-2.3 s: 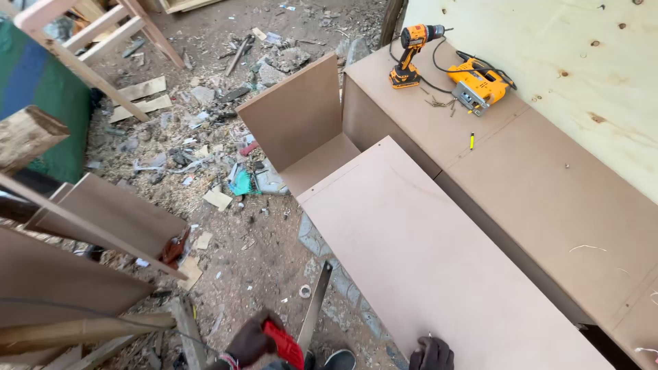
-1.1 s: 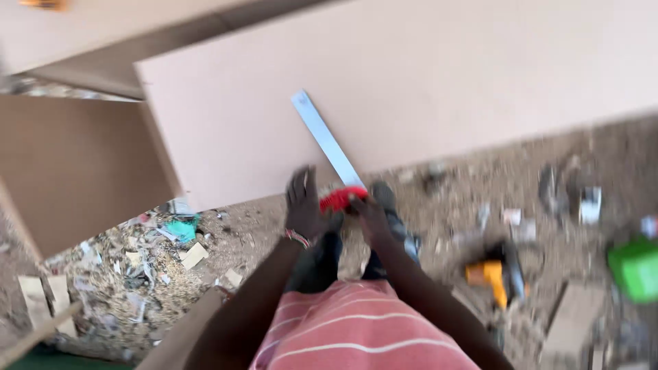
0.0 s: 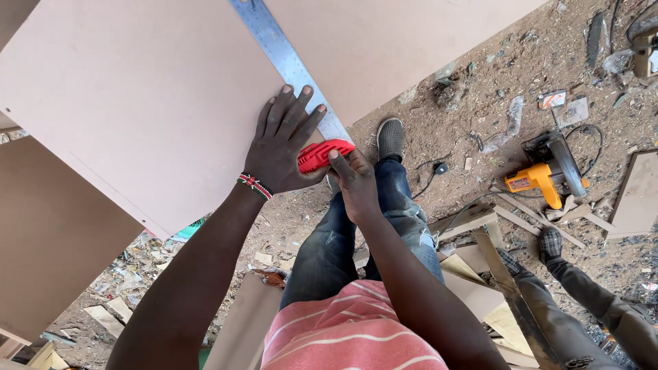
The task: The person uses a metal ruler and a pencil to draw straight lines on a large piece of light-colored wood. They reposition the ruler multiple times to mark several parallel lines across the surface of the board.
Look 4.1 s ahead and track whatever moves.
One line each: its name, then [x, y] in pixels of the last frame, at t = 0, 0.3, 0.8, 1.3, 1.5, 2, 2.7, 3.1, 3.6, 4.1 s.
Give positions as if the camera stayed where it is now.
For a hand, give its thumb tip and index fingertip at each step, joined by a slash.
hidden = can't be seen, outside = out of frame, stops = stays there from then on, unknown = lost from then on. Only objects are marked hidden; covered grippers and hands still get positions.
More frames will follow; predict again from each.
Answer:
metal try square ruler with red handle: [296, 76] [299, 77] [298, 77] [296, 76] [295, 77] [292, 72] [290, 70] [304, 66] outside outside
short pencil: hidden hidden hidden [357, 140] [356, 140] [334, 100] [397, 177] [426, 213] [478, 181] outside
left hand: [328, 157]/[327, 105] [328, 157]/[326, 105] [327, 158]/[324, 105] [326, 158]/[325, 106] [326, 159]/[325, 106] [326, 164]/[321, 106] [326, 165]/[319, 107] [333, 162]/[333, 99] [506, 53]/outside outside
right hand: [331, 152]/[327, 147] [354, 151]/[350, 144] [356, 138]/[356, 132] [353, 132]/[351, 129] [352, 133]/[351, 130] [326, 95]/[326, 93] [322, 78]/[333, 85] [413, 212]/[410, 207] [473, 181]/[468, 172] outside

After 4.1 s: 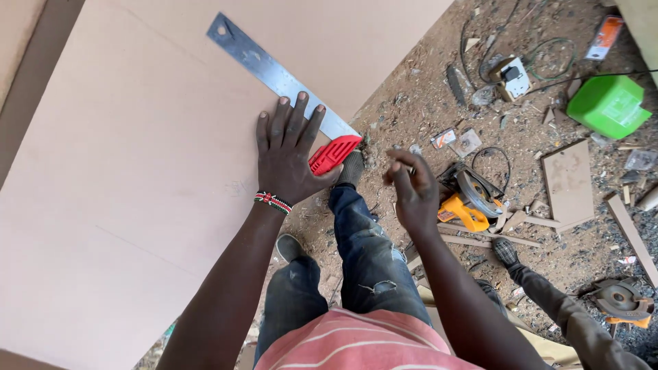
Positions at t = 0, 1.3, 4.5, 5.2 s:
metal try square ruler with red handle: [291, 87] [281, 77] [295, 83] [158, 86]
short pencil: [405, 169] [353, 117] [448, 51] [366, 195]
left hand: [340, 163]/[322, 107] [343, 153]/[323, 100] [340, 170]/[323, 114] [68, 73]/[81, 72]
right hand: [397, 166]/[388, 158] [346, 113]/[347, 113] [435, 61]/[439, 57] [353, 198]/[360, 196]

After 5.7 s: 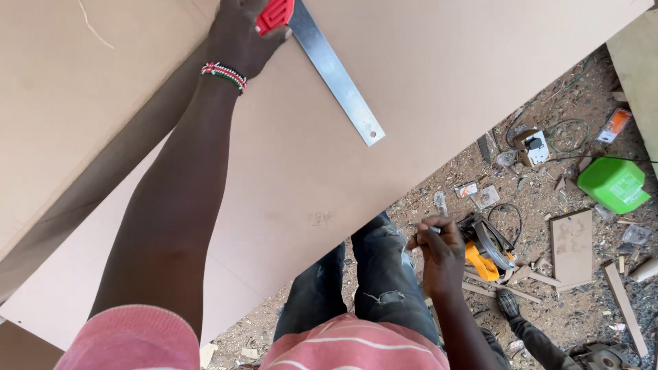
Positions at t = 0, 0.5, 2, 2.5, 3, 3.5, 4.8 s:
metal try square ruler with red handle: [331, 71] [331, 59] [330, 56] [329, 57] [325, 59] [324, 62] [156, 215]
short pencil: [430, 228] [397, 90] [380, 86] [379, 87] [342, 37] [313, 4] [211, 239]
left hand: [289, 30]/outside [288, 21]/outside [288, 16]/outside [287, 18]/outside [284, 26]/[263, 1] [285, 25]/[265, 0] [110, 198]/[102, 171]
right hand: [422, 227]/[426, 227] [395, 95]/[400, 92] [378, 86]/[381, 90] [376, 88]/[379, 89] [343, 38]/[345, 42] [313, 6]/[314, 6] [211, 243]/[216, 236]

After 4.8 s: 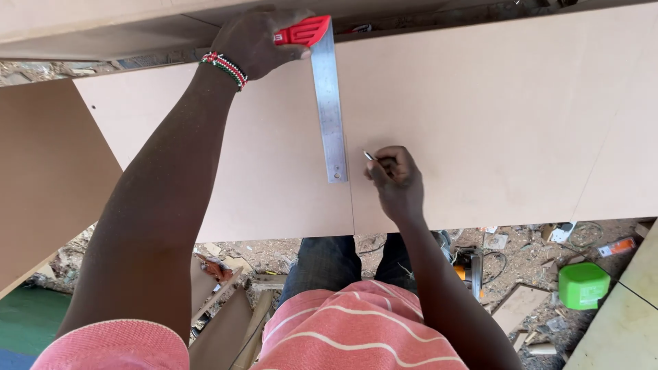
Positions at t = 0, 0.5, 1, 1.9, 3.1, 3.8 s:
metal try square ruler with red handle: [328, 100] [333, 100] [331, 100] [332, 100] [310, 125] [330, 30]
short pencil: [372, 159] [352, 147] [350, 148] [345, 143] [383, 108] outside
left hand: [307, 51]/[308, 13] [310, 51]/[317, 10] [310, 52]/[313, 11] [313, 50]/[309, 11] [244, 116]/[272, 90] [311, 47]/[318, 13]
right hand: [372, 163]/[377, 159] [352, 150]/[355, 151] [351, 151]/[354, 153] [347, 145]/[349, 152] [381, 133]/[380, 131] [350, 28]/[373, 17]

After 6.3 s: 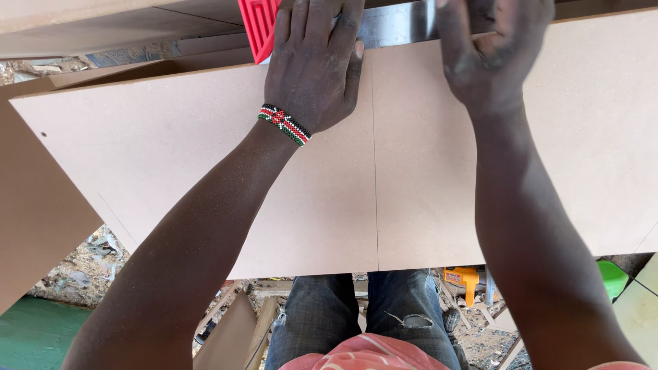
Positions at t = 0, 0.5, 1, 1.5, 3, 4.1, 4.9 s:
short pencil: hidden [422, 47] [399, 54] [397, 53] [388, 56] [383, 56] [390, 56]

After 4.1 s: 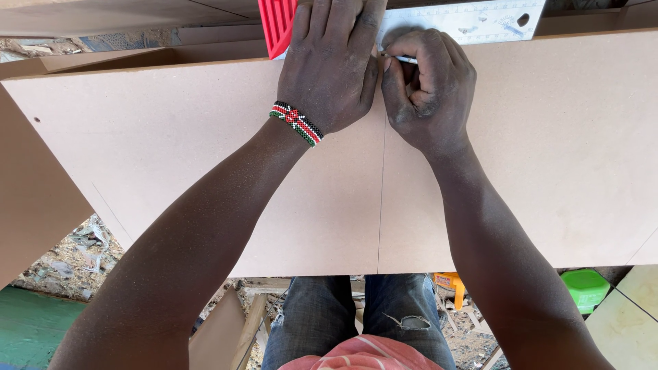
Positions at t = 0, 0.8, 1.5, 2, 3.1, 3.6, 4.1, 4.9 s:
metal try square ruler with red handle: [397, 27] [405, 25] [570, 9] outside outside outside stops
short pencil: [403, 59] [411, 59] outside outside outside outside outside outside
left hand: [381, 53]/outside [380, 56]/outside [514, 31]/outside [613, 26]/outside outside outside stops
right hand: [394, 56]/[393, 55] [400, 55]/[398, 53] outside outside outside outside outside outside

